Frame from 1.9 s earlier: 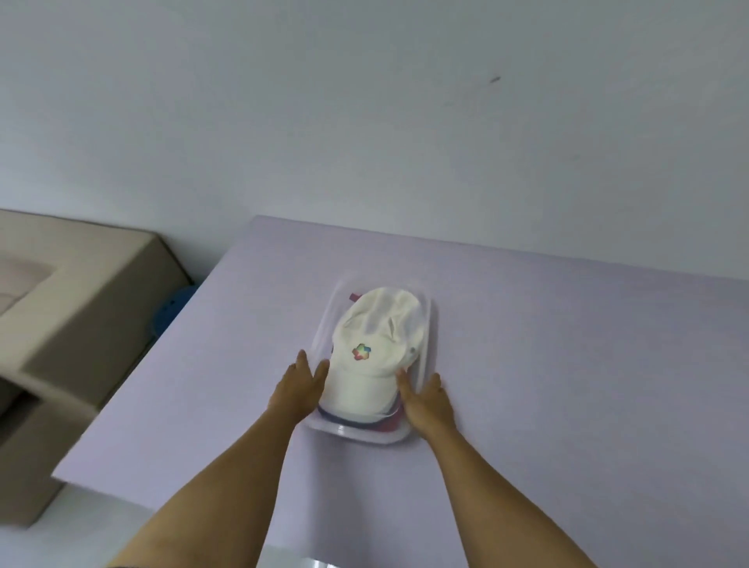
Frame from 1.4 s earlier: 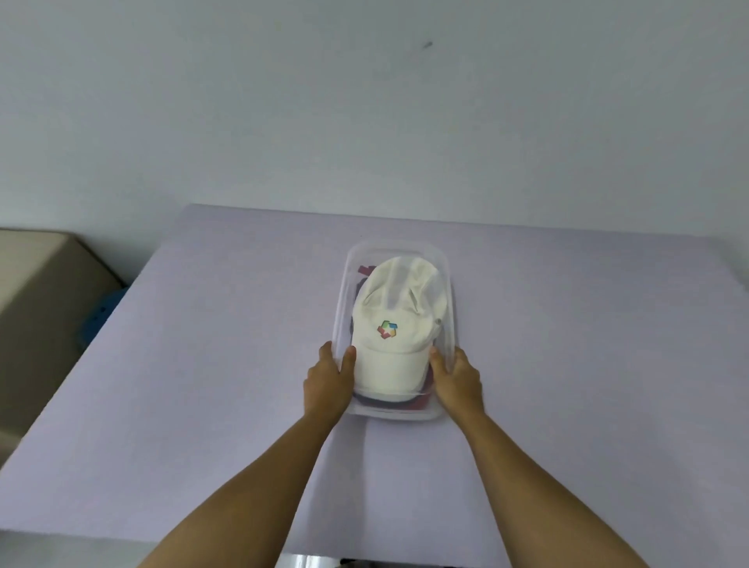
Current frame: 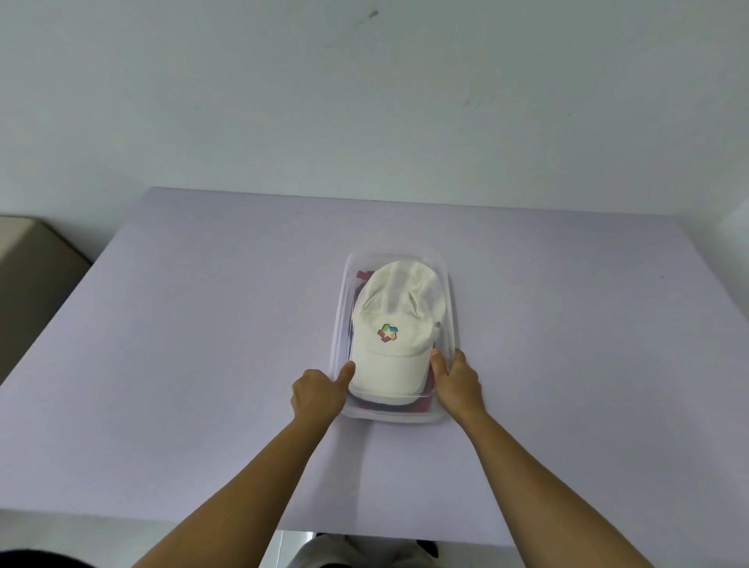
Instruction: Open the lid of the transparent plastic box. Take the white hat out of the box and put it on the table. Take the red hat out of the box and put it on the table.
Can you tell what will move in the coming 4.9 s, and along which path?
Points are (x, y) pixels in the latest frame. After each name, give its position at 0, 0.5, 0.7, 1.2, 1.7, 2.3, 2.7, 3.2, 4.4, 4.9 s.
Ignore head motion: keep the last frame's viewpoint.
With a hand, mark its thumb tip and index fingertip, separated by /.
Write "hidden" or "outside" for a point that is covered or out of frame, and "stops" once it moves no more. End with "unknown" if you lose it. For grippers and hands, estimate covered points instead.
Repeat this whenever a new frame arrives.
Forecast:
transparent plastic lid: (394, 331) (397, 324) (396, 302) (271, 291) (293, 335) (287, 337) stops
white cap with colorful logo: (396, 331) (396, 331) (396, 331) (396, 331) (396, 331) (396, 331) (395, 326) (395, 314) (488, 268) (489, 268)
left hand: (350, 359)/(329, 393) (353, 355)/(321, 367) (349, 333)/(322, 346) (219, 325)/(202, 311) (250, 358)/(232, 353) (339, 314)/(314, 294) (345, 323)/(334, 300) (335, 324)/(335, 303) (337, 328)/(334, 301) (337, 333)/(335, 301)
right hand: (435, 349)/(452, 345) (438, 346)/(457, 338) (436, 327)/(454, 316) (425, 350)/(464, 333) (442, 394)/(453, 347) (388, 378)/(389, 323) (379, 406)/(378, 321) (399, 386)/(379, 320) (514, 323)/(501, 286) (410, 374)/(394, 326)

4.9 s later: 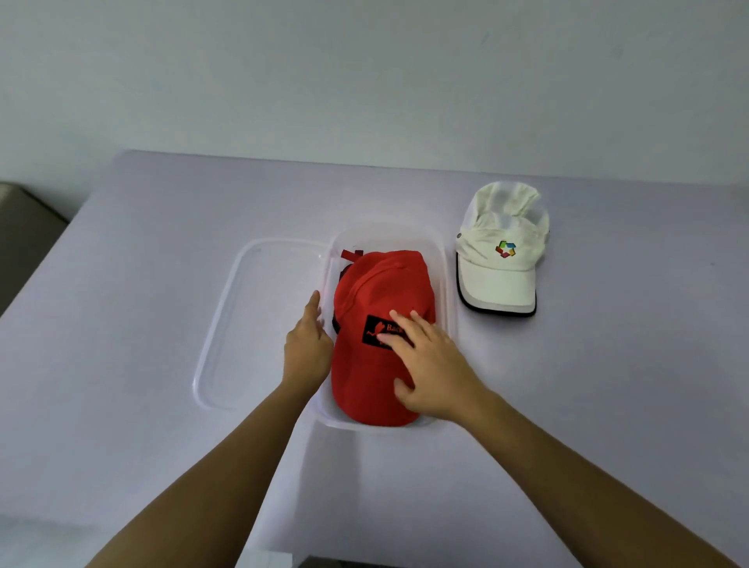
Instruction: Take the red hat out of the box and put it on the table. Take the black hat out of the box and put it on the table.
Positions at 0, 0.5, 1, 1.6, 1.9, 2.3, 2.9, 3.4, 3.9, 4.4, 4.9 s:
red cap with black patch: (380, 335) (376, 322) (399, 281) (669, 294) (650, 379) (642, 375) (650, 371) stops
black cap with maroon brim: hidden (379, 374) (379, 374) (379, 374) (379, 374) (379, 374) (379, 374) (378, 340) (383, 329) (501, 266) (548, 352)
left hand: (315, 329)/(314, 290) (317, 329)/(313, 287) (346, 245)/(353, 261) (656, 264)/(645, 271) (648, 356)/(621, 364) (628, 363)/(600, 365) (439, 279)/(419, 269) (359, 319)/(347, 308) (353, 268)/(363, 295) (456, 198)/(470, 210) (505, 336)/(526, 344)
right hand: (397, 383)/(381, 324) (394, 404)/(376, 315) (426, 348)/(416, 291) (681, 381)/outside (682, 451)/(732, 405) (695, 473)/(719, 410) (490, 360)/(482, 301) (402, 397)/(396, 317) (404, 394)/(415, 303) (521, 337)/(576, 278) (612, 447)/(636, 368)

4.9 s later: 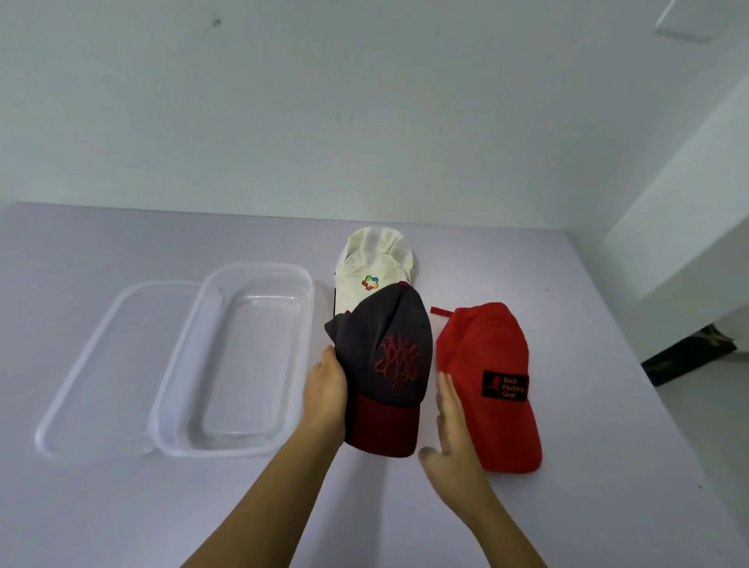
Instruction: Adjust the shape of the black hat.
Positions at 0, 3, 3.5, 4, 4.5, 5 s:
black cap with maroon brim: (384, 365) (384, 345) (384, 338) (381, 354) (379, 366) (372, 380)
left hand: (331, 350)/(359, 358) (330, 347)/(358, 346) (326, 301)/(353, 304) (300, 324)/(314, 327) (317, 307)/(355, 323) (370, 323)/(361, 320)
right hand: (422, 441)/(433, 368) (436, 344)/(413, 345) (450, 319)/(419, 313) (463, 321)/(435, 307) (446, 316)/(418, 312) (434, 307)/(404, 312)

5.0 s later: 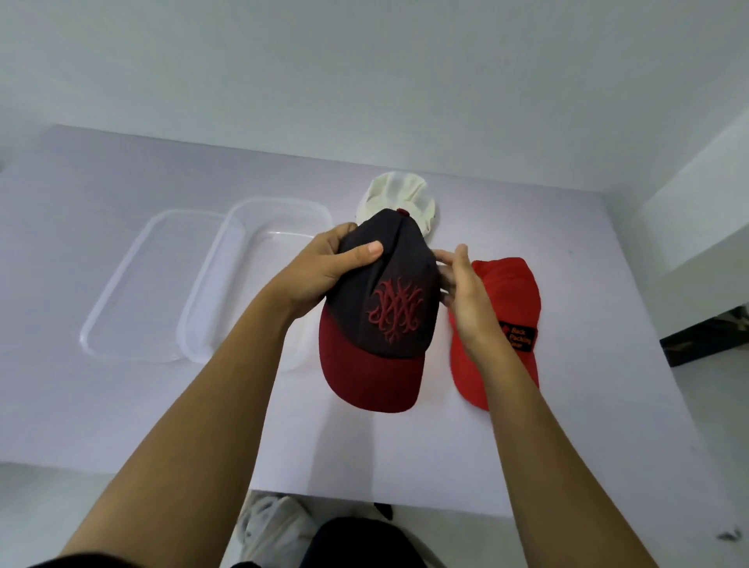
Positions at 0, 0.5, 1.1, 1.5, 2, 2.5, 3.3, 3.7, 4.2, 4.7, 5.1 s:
black cap with maroon brim: (383, 310) (386, 351) (389, 351) (386, 352) (388, 350) (390, 353) (391, 350) (386, 346) (383, 340) (379, 339) (378, 335)
left hand: (386, 250)/(377, 248) (376, 278)/(366, 300) (366, 286)/(369, 298) (370, 288)/(371, 301) (371, 286)/(370, 296) (365, 296)/(371, 304) (355, 294)/(361, 302) (361, 276)/(364, 284) (358, 345)/(347, 328) (348, 409)/(342, 343) (380, 394)/(361, 345)
right hand: (450, 242)/(420, 248) (413, 304)/(419, 307) (419, 308)/(416, 318) (413, 303)/(411, 312) (419, 306)/(419, 319) (413, 291)/(411, 309) (425, 296)/(420, 314) (426, 286)/(427, 294) (402, 395)/(411, 342) (406, 420)/(420, 354) (386, 394)/(415, 347)

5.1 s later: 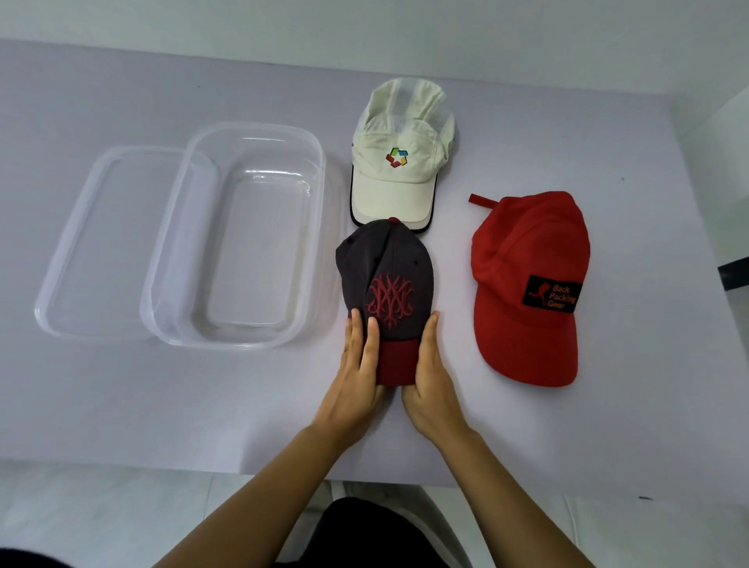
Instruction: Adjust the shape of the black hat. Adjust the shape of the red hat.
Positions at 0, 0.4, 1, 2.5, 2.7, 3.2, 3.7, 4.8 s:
red cap with black patch: (530, 286) (530, 286) (530, 286) (559, 295) (575, 285) (574, 268) (572, 308) (538, 347)
left hand: (393, 370)/(368, 314) (357, 344)/(352, 282) (351, 243)/(361, 254) (547, 366)/(518, 281) (586, 358)/(534, 266) (599, 354)/(539, 261) (565, 215)/(533, 205) (516, 255)/(498, 282)
right hand: (400, 366)/(434, 312) (441, 349)/(449, 298) (442, 257)/(436, 270) (571, 359)/(612, 314) (588, 344)/(609, 296) (579, 326)/(612, 280) (581, 390)/(608, 334) (574, 278)/(556, 288)

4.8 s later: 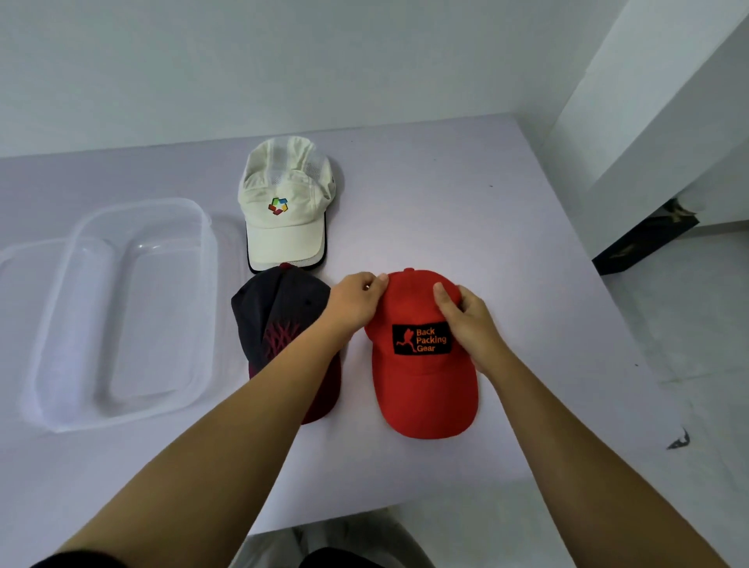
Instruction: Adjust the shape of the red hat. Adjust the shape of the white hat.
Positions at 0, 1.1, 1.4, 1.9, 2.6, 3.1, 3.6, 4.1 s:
white cap with colorful logo: (284, 205) (284, 205) (284, 205) (284, 205) (284, 205) (284, 205) (284, 205) (280, 187)
red cap with black patch: (421, 350) (407, 323) (408, 322) (405, 321) (407, 323) (404, 329) stops
left hand: (385, 272)/(372, 299) (357, 273)/(361, 283) (367, 265)/(365, 272) (352, 293)/(353, 269) (433, 388)/(380, 334) (381, 351)/(355, 266) (253, 210)/(258, 195) (270, 240)/(268, 190)
right hand: (434, 281)/(428, 292) (431, 270)/(431, 282) (436, 253)/(435, 271) (481, 307)/(464, 277) (433, 374)/(444, 332) (428, 341)/(443, 274) (313, 248)/(303, 200) (292, 239)/(304, 196)

